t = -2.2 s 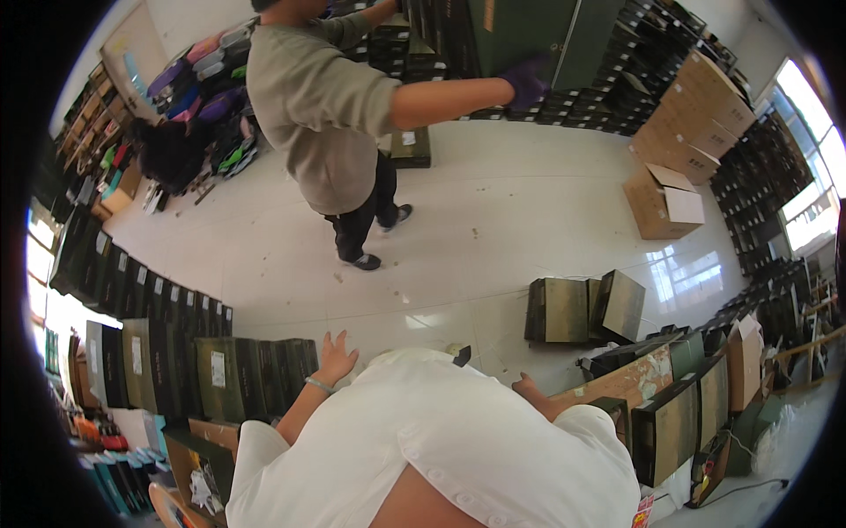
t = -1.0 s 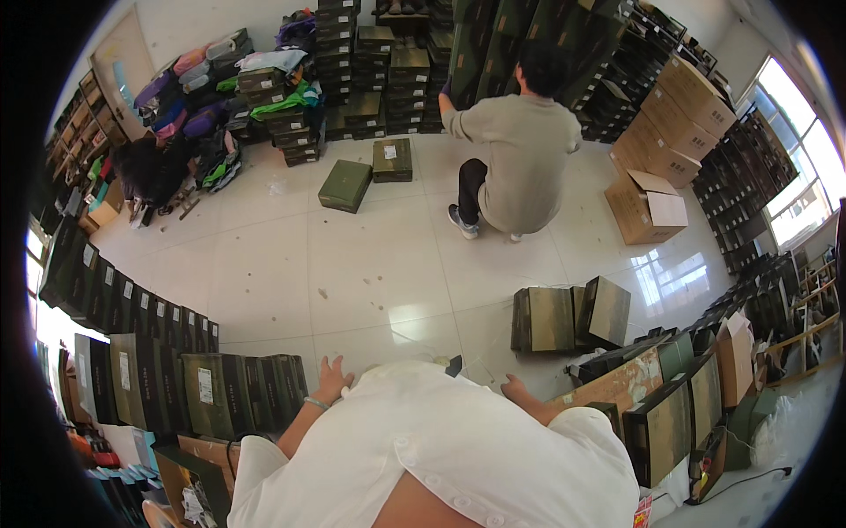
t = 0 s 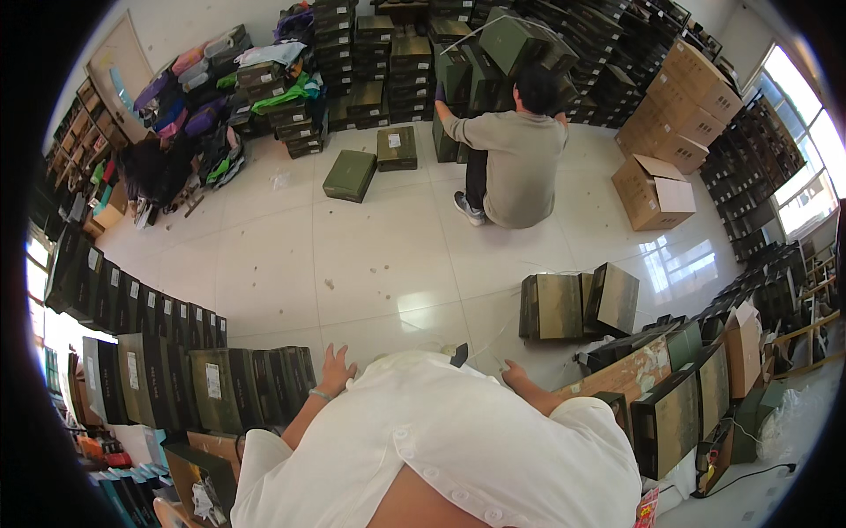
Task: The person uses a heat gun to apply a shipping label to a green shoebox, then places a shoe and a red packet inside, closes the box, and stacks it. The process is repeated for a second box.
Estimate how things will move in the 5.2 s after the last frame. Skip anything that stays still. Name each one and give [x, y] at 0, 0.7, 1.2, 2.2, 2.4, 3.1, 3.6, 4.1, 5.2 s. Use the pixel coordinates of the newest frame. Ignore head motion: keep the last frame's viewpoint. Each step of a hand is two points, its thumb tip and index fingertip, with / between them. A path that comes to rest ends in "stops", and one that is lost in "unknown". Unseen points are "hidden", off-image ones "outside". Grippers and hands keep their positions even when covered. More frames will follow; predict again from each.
left hand: [356, 366]/[344, 346] [356, 366]/[345, 346] [355, 363]/[345, 343] [349, 363]/[332, 349] [374, 352]/[355, 343] [392, 421]/[381, 437] [518, 387]/[525, 403] [566, 417]/[572, 430] [579, 434]/[586, 443]
right hand: [503, 373]/[505, 360] [503, 372]/[503, 360] [500, 370]/[500, 360] [517, 327]/[518, 319] [481, 278]/[479, 270] [358, 262]/[352, 258] [336, 400]/[330, 412] [364, 512]/outside outside

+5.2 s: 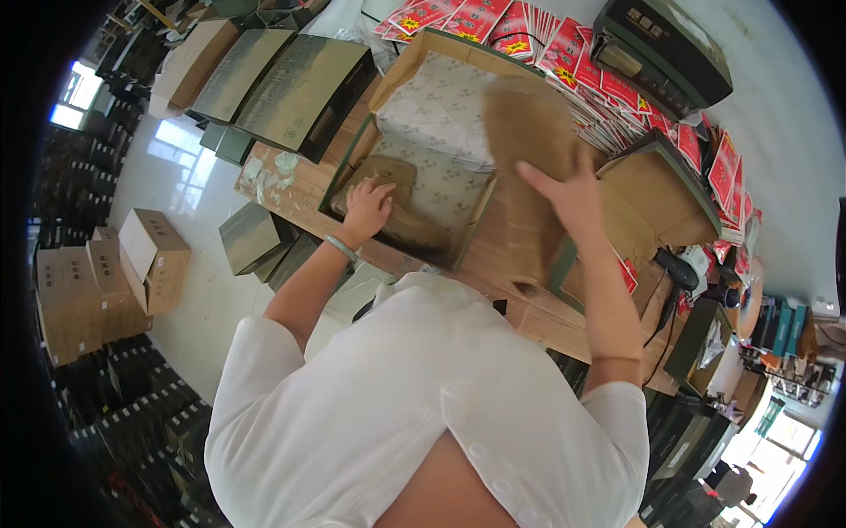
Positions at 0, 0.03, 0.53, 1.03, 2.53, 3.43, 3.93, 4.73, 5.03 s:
tan boot: [531, 172] [507, 160] [438, 109] [454, 133] [450, 192] [458, 194] [433, 172] stops
long red packet: [625, 275] [625, 275] [625, 275] [625, 275] [625, 275] [625, 275] [625, 275] [625, 275] [604, 265]
left hand: [393, 203]/[394, 184] [396, 200]/[398, 182] [446, 238]/[452, 231] [444, 187]/[450, 183] [407, 136]/[412, 127] [460, 134]/[464, 127] [406, 222]/[410, 194] [419, 200]/[425, 177] [414, 185]/[418, 157]
right hand: [535, 168]/[568, 146] [498, 156]/[539, 130] [415, 83]/[479, 84] [424, 122]/[483, 102] [411, 175]/[438, 146] [413, 179]/[435, 146] [425, 211]/[451, 180] [440, 202]/[460, 179] [592, 271]/[593, 273]

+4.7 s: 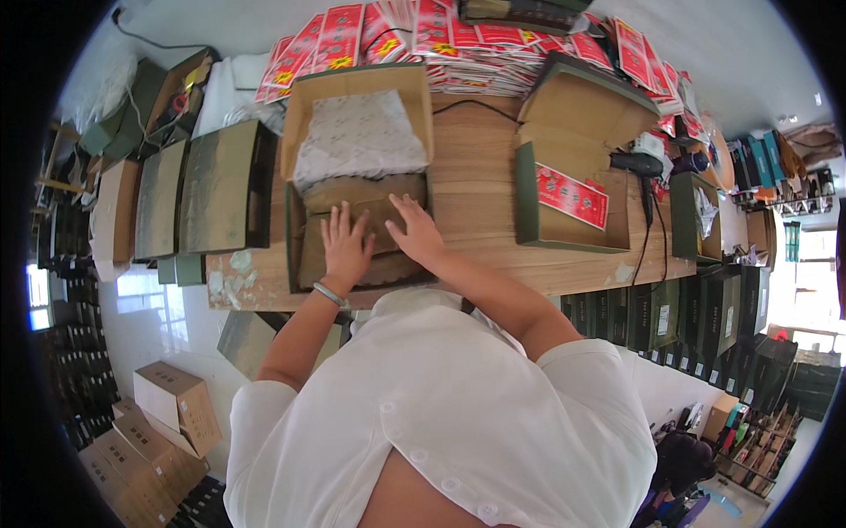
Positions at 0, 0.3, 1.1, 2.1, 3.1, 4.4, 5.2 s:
long red packet: [572, 197] [565, 194] [556, 155] [354, 233] [363, 231] [350, 234] [356, 237]
small red card: hidden hidden hidden [575, 186] [574, 182] [434, 214] hidden
left hand: [370, 235]/[363, 212] [358, 223]/[348, 197] [412, 240]/[403, 224] [291, 247]/[278, 238] [317, 256]/[298, 248] [309, 253]/[297, 243] [312, 181]/[299, 167]
right hand: [388, 225]/[394, 196] [557, 205]/[559, 206] [568, 182]/[560, 185] [590, 186]/[601, 192] [570, 176]/[578, 184] [428, 231]/[447, 193] [407, 145]/[408, 131]

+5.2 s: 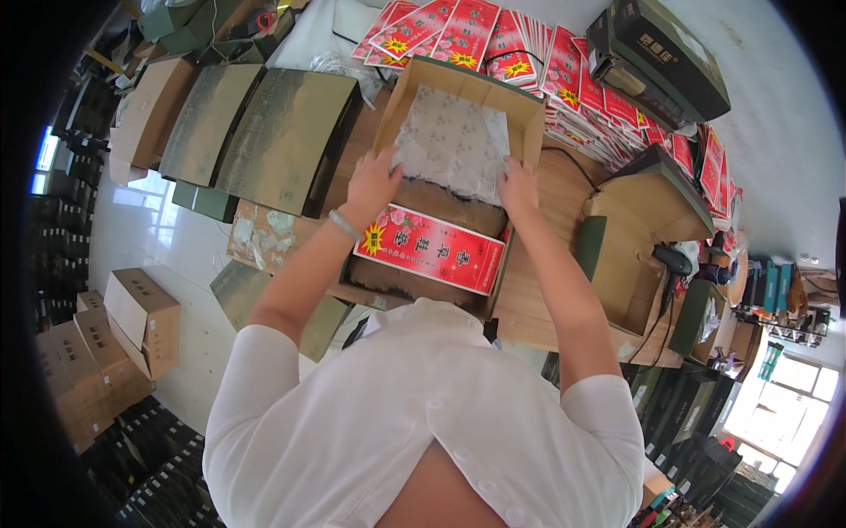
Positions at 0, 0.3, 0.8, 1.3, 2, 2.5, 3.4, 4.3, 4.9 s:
green and tan shoebox: [443, 209] [443, 209] [443, 209] [443, 209] [443, 209] [443, 209] [443, 209] [444, 229] [432, 231]
white patterned tissue paper: [452, 145] [451, 151] [464, 166] [433, 226] [429, 249] [431, 240] [433, 235] [418, 271] hidden
left hand: [400, 170]/[391, 149] [412, 141]/[400, 136] [391, 175]/[386, 147] [364, 246]/[373, 242] [344, 270]/[353, 268] [369, 307]/[371, 290] [363, 300]/[357, 286] [322, 241]/[339, 246] [366, 237]/[355, 221]
right hand: [503, 174]/[509, 160] [509, 151]/[517, 151] [532, 212]/[527, 210] [471, 288]/[499, 263] [492, 318]/[486, 312] [438, 318]/[445, 306] [443, 318]/[458, 316] [540, 219]/[542, 210] [491, 262]/[507, 255]

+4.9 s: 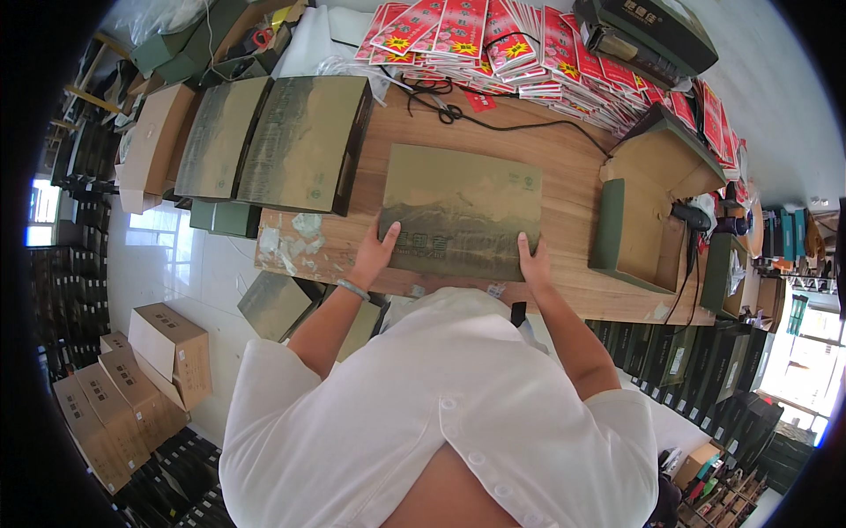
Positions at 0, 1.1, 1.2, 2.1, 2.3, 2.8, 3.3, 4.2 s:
green and tan shoebox: [461, 211] [366, 182] stops
green shoebox with white labels: [648, 211] [648, 211] [645, 211] [633, 239] [637, 243] [623, 211] [638, 218] [666, 234]
left hand: [397, 226]/[383, 214] [443, 265]/[449, 271] [494, 266]/[497, 282] [578, 255]/[567, 255] [598, 250]/[569, 249] [537, 225]/[508, 218] [632, 239]/[629, 190] [639, 280]/[673, 221]
right hand: [522, 235]/[536, 228] [631, 203]/[643, 195] [667, 203]/[665, 202] [665, 300]/[655, 299] [676, 294]/[671, 291] [686, 279]/[677, 264] [675, 259]/[687, 262] [674, 232]/[673, 233]

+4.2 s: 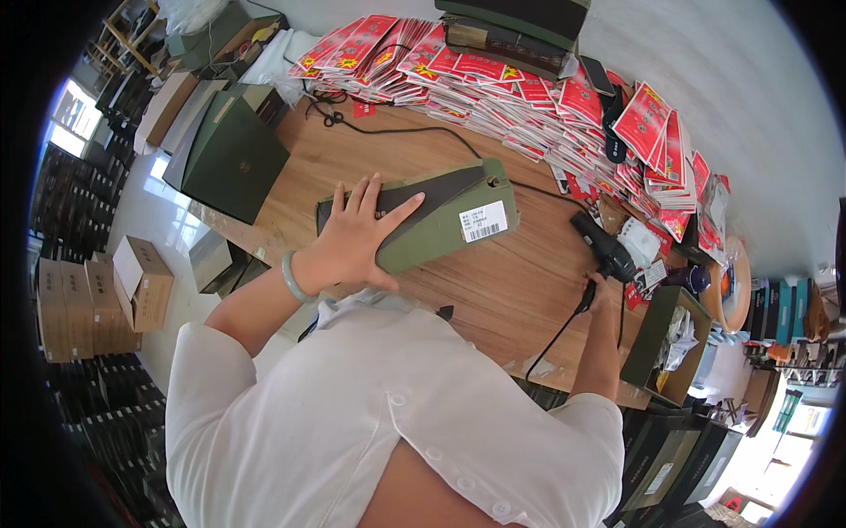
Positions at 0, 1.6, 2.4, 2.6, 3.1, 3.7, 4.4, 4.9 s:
green shoebox with white labels: [420, 218] [313, 203] stops
black hair dryer: [607, 248] [416, 235] [421, 233] [419, 240] [423, 240] [423, 218] [419, 214] [407, 219]
left hand: [384, 273]/[418, 196] [295, 211]/[280, 168] [289, 201]/[278, 161] stops
right hand: [589, 271]/[589, 273] [437, 293]/[468, 264] [440, 296]/[472, 268] [441, 303]/[472, 275] [440, 297]/[470, 272] [441, 281]/[474, 255] [438, 278]/[470, 251] [427, 282]/[458, 258]

